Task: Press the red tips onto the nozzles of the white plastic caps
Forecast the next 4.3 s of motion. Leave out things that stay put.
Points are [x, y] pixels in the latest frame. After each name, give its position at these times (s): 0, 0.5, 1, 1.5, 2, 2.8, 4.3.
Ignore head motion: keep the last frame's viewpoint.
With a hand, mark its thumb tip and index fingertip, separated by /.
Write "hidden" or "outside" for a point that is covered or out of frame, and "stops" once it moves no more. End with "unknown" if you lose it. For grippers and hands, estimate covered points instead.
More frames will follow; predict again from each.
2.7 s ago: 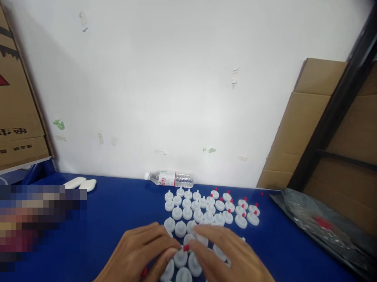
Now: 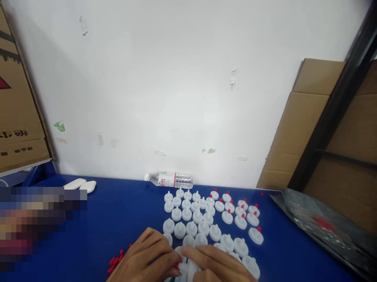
white plastic nozzle cap: hidden [199, 258] [237, 190] [235, 196] stops
small red tip: [176, 266] [186, 255] [240, 185] hidden hidden [236, 192] [236, 192]
left hand: [177, 264]/[182, 264] [175, 258]/[186, 252] [159, 230]/[166, 224] [160, 232]/[170, 225] [161, 234]/[172, 230] [149, 272]/[145, 270] [164, 238]/[166, 246]

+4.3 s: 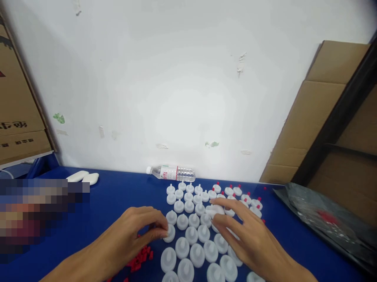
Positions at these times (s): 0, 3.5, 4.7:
white plastic nozzle cap: [214, 210] hidden [212, 194]
right hand: [223, 223]/[214, 222] [220, 209]/[211, 198] [199, 236]/[187, 226]

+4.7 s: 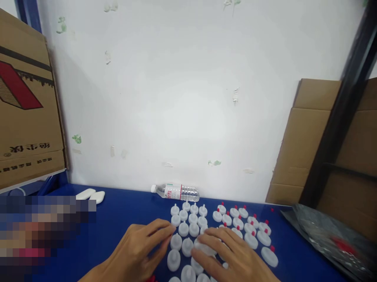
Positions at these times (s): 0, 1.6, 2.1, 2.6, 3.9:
left hand: [167, 236]/[180, 232] [177, 277]/[189, 252] unknown

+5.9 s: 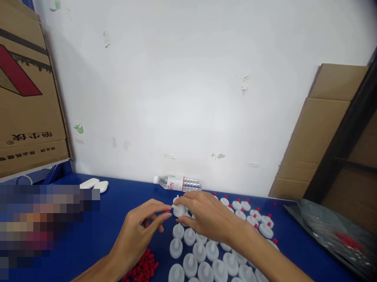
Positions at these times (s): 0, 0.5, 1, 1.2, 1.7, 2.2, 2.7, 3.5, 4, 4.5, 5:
white plastic nozzle cap: [180, 210] [179, 213] [175, 210] [174, 211] [198, 195] [209, 199] hidden hidden hidden [210, 206] [210, 206]
small red tip: [168, 211] [167, 211] [165, 209] [165, 210] [191, 194] [209, 192] hidden hidden hidden hidden hidden
white plastic nozzle cap: hidden hidden hidden hidden hidden hidden hidden [187, 204] [178, 209] [171, 210] hidden
left hand: [171, 213]/[172, 211] [171, 212]/[172, 211] [168, 208]/[170, 217] [169, 207]/[167, 225] [172, 225]/[170, 233] [161, 267]/[152, 260] [163, 264]/[156, 259] [168, 204]/[169, 208] [170, 203]/[171, 209] [169, 204]/[168, 222] [169, 208]/[164, 225]
right hand: [178, 221]/[174, 207] [176, 222]/[172, 210] [174, 218]/[169, 208] [174, 218]/[168, 212] [197, 195]/[193, 195] [207, 198]/[208, 193] [198, 202]/[199, 201] [186, 211]/[179, 200] [185, 216]/[171, 208] [191, 221]/[172, 223] [179, 218]/[171, 216]

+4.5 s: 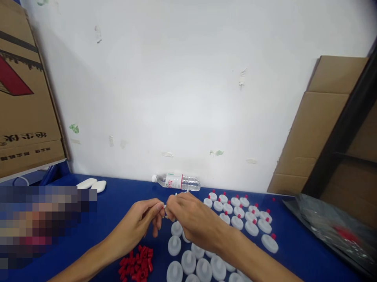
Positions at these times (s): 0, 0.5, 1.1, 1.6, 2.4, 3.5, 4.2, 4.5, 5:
white plastic nozzle cap: [168, 208] hidden hidden hidden hidden [200, 197] stops
white plastic nozzle cap: hidden hidden hidden hidden [186, 200] hidden [168, 219] [204, 186] [222, 190]
small red tip: hidden hidden hidden hidden hidden [163, 214] [187, 189] [196, 180] hidden
left hand: [166, 202]/[166, 220] [166, 205]/[162, 223] outside/[159, 270] [167, 253]/[164, 253] [164, 200]/[164, 202] [167, 205]/[166, 210] [167, 210]/[154, 229] [165, 229]/[161, 236] [158, 248]/[156, 250]
right hand: [189, 218]/[170, 221] [177, 215]/[169, 214] [196, 202]/[200, 198] [188, 192]/[187, 195] [183, 198]/[182, 196] [177, 213]/[167, 214] [175, 222]/[163, 230] [203, 190]/[199, 190] [225, 186]/[224, 184]

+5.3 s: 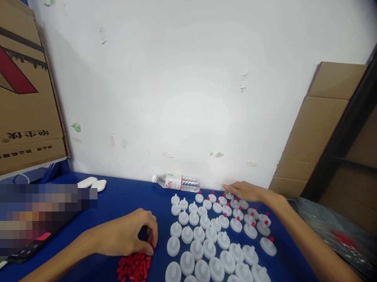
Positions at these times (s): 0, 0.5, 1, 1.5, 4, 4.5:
left hand: [155, 255]/[155, 255] [159, 240]/[157, 243] [165, 218]/[164, 224] [165, 217]/[173, 216] [190, 254]/[193, 251] [189, 262]/[193, 275]
right hand: [225, 194]/[226, 192] [222, 196]/[225, 195] [238, 175]/[238, 179] [250, 234]/[251, 239] unknown

